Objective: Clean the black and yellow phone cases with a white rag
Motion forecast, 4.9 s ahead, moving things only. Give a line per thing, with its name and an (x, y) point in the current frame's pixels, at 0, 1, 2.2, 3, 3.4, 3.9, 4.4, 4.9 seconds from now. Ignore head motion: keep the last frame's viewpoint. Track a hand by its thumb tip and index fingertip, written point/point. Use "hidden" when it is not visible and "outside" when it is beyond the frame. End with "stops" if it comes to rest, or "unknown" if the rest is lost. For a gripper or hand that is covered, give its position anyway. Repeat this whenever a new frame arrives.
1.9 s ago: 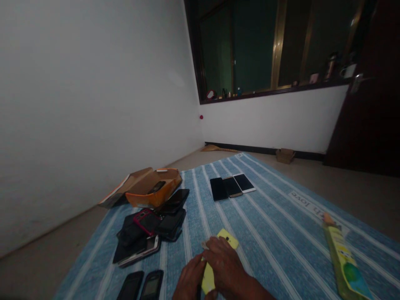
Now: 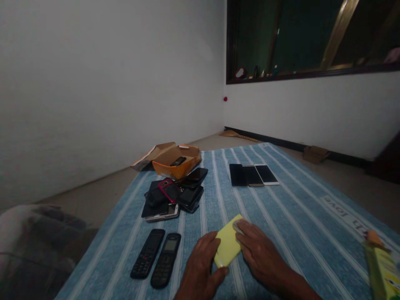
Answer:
white rag: (238, 226) (248, 225) (237, 229) (232, 235) (239, 228) (232, 235) (239, 231) (242, 225)
right hand: (247, 248)/(233, 238) (256, 240)/(244, 232) (248, 246)/(233, 239) (239, 253)/(228, 249) (246, 243)/(234, 237) (238, 251)/(230, 252) (245, 243)/(238, 248) (254, 238)/(239, 229)

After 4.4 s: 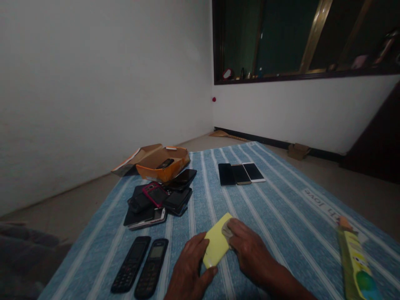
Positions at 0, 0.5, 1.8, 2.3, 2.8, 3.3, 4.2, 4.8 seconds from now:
white rag: (227, 231) (231, 225) (224, 234) (217, 241) (213, 246) (224, 230) (221, 243) (232, 229)
right hand: (234, 242)/(227, 249) (242, 236)/(228, 229) (229, 245)/(222, 244) (221, 255)/(216, 251) (215, 264)/(212, 260) (231, 240)/(223, 244) (232, 250)/(222, 251) (240, 234)/(229, 236)

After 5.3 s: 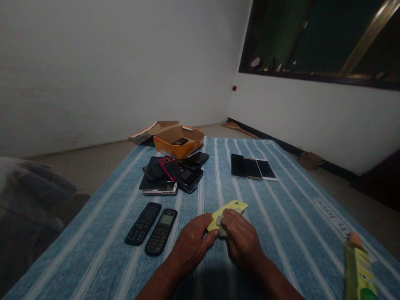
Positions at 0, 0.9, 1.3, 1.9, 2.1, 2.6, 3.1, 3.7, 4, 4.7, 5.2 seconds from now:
yellow-cased phone: (226, 216) (223, 214) (219, 215) (217, 211) stops
white rag: (221, 223) (227, 213) hidden hidden hidden hidden hidden hidden hidden hidden (230, 202)
gold smartphone with dark screen: (252, 168) (252, 168) (252, 168) (251, 164) (251, 159) (247, 155) (248, 156) (246, 154) (247, 154) (253, 169) (250, 178)
left hand: (215, 231)/(217, 220) (216, 231)/(212, 214) (249, 175)/(248, 162) (253, 176)/(252, 167) (252, 168)/(252, 164) (245, 161)/(245, 159) (245, 162)/(245, 159) (243, 160)/(242, 158) (242, 160)/(242, 156) (242, 173)/(248, 167) (231, 183)/(242, 176)
right hand: (230, 230)/(219, 223) (231, 220)/(223, 217) (223, 222)/(217, 218) (211, 217)/(213, 220) (208, 216)/(211, 220) (210, 216)/(211, 219) (208, 216)/(210, 220) (208, 214)/(210, 219) (211, 214)/(210, 218) (210, 213)/(212, 220) (216, 215)/(219, 222)

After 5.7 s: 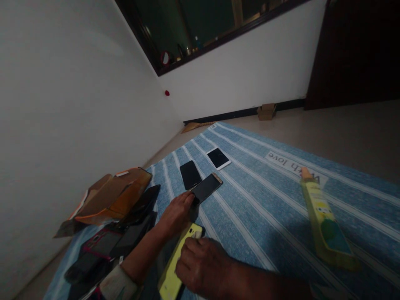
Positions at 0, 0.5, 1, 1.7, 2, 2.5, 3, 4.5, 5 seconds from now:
gold smartphone with dark screen: (205, 188) (208, 186) (210, 178) (209, 174) (209, 174) (207, 176) (205, 178) (204, 183) (209, 173)
left hand: (187, 208)/(197, 196) (216, 188)/(215, 177) (213, 178)/(212, 178) (212, 172)/(210, 175) (212, 173)/(210, 175) (210, 177)/(208, 178) (208, 179)/(207, 183) (206, 185)/(208, 182) (212, 174)/(215, 172)

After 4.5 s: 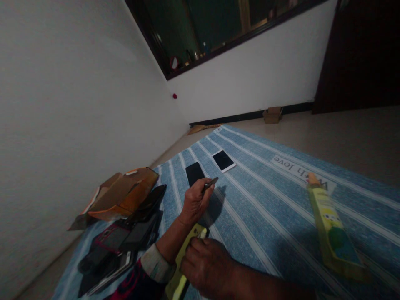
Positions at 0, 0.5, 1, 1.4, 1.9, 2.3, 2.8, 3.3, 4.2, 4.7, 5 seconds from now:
yellow-cased phone: (184, 260) (186, 259) (185, 264) (183, 261) (182, 259) (189, 251) (197, 240) (201, 235) (183, 265) (183, 271) (181, 274)
white rag: hidden hidden hidden (198, 234) hidden hidden hidden hidden (187, 265) (184, 279) (185, 280)
gold smartphone with dark screen: (210, 184) (214, 175) (217, 191) (217, 192) (213, 188) (214, 185) (210, 168) (209, 165) (210, 173) stops
left hand: (211, 186)/(213, 183) (217, 176)/(221, 175) (224, 193)/(229, 186) (211, 209)/(212, 189) (214, 200)/(206, 189) (219, 191)/(207, 185) (215, 169)/(203, 170) (213, 167)/(208, 165) (186, 224)/(186, 223) (185, 296)/(186, 270) (178, 291)/(185, 272)
right hand: (184, 273)/(189, 273) (185, 271)/(189, 271) (185, 272)/(189, 272) (184, 270)/(188, 271) (184, 272)/(188, 270) (181, 268)/(188, 270) (182, 270)/(189, 270) (191, 268)/(191, 264) (190, 270)/(185, 272) (183, 280)/(186, 282) (185, 275)/(186, 284)

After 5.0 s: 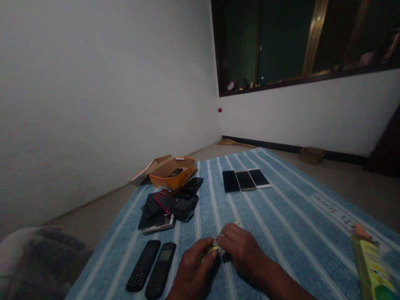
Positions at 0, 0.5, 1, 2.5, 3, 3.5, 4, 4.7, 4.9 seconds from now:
yellow-cased phone: (217, 242) (216, 242) (215, 242) (218, 234) stops
white rag: (220, 248) (223, 244) (222, 242) (232, 224) (232, 226) (208, 244) (206, 243) (213, 238) (210, 238)
left hand: (216, 252)/(218, 244) (214, 246)/(219, 250) (210, 243)/(216, 249) (207, 239)/(212, 249) (208, 238)/(212, 248) (206, 239)/(209, 250) (206, 239)/(209, 251) (208, 240)/(213, 247) (207, 241)/(213, 249)
right hand: (222, 244)/(220, 252) (222, 242)/(217, 247) (222, 239)/(215, 244) (232, 224)/(224, 223) (233, 224)/(223, 226) (217, 244)/(201, 238) (211, 243)/(199, 243) (216, 237)/(211, 246) (213, 239)/(210, 247)

